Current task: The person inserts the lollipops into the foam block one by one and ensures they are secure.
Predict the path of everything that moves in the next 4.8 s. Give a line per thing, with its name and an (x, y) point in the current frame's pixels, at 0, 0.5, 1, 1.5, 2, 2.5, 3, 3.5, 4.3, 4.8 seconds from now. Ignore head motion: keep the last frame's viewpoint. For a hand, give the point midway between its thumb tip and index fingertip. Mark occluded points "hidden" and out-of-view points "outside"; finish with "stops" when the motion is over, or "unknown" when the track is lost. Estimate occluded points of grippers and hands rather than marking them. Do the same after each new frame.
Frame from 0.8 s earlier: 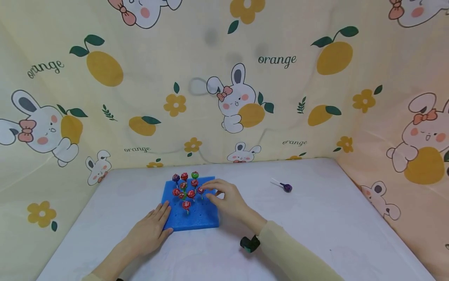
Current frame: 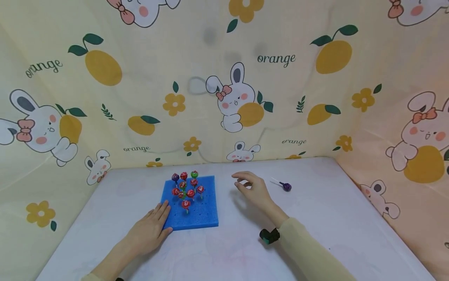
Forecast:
purple lollipop with white stick: (286, 187) (286, 187) (286, 187) (286, 187) (286, 186) (286, 186) (286, 187) (284, 182) (272, 175) (261, 178)
right hand: (237, 180) (256, 177) (276, 175) (289, 177) (290, 184) (290, 186) (289, 186) (286, 182) (273, 174) (262, 177)

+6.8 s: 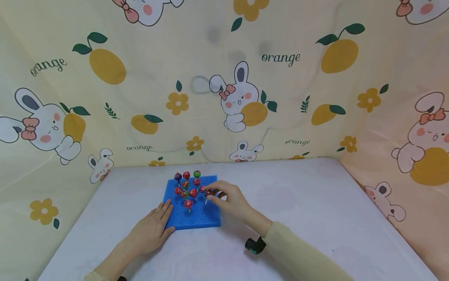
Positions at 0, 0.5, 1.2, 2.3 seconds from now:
purple lollipop with white stick: (208, 193) (199, 197) (197, 199) (197, 201)
right hand: (209, 193) (202, 197) (198, 199) (199, 201)

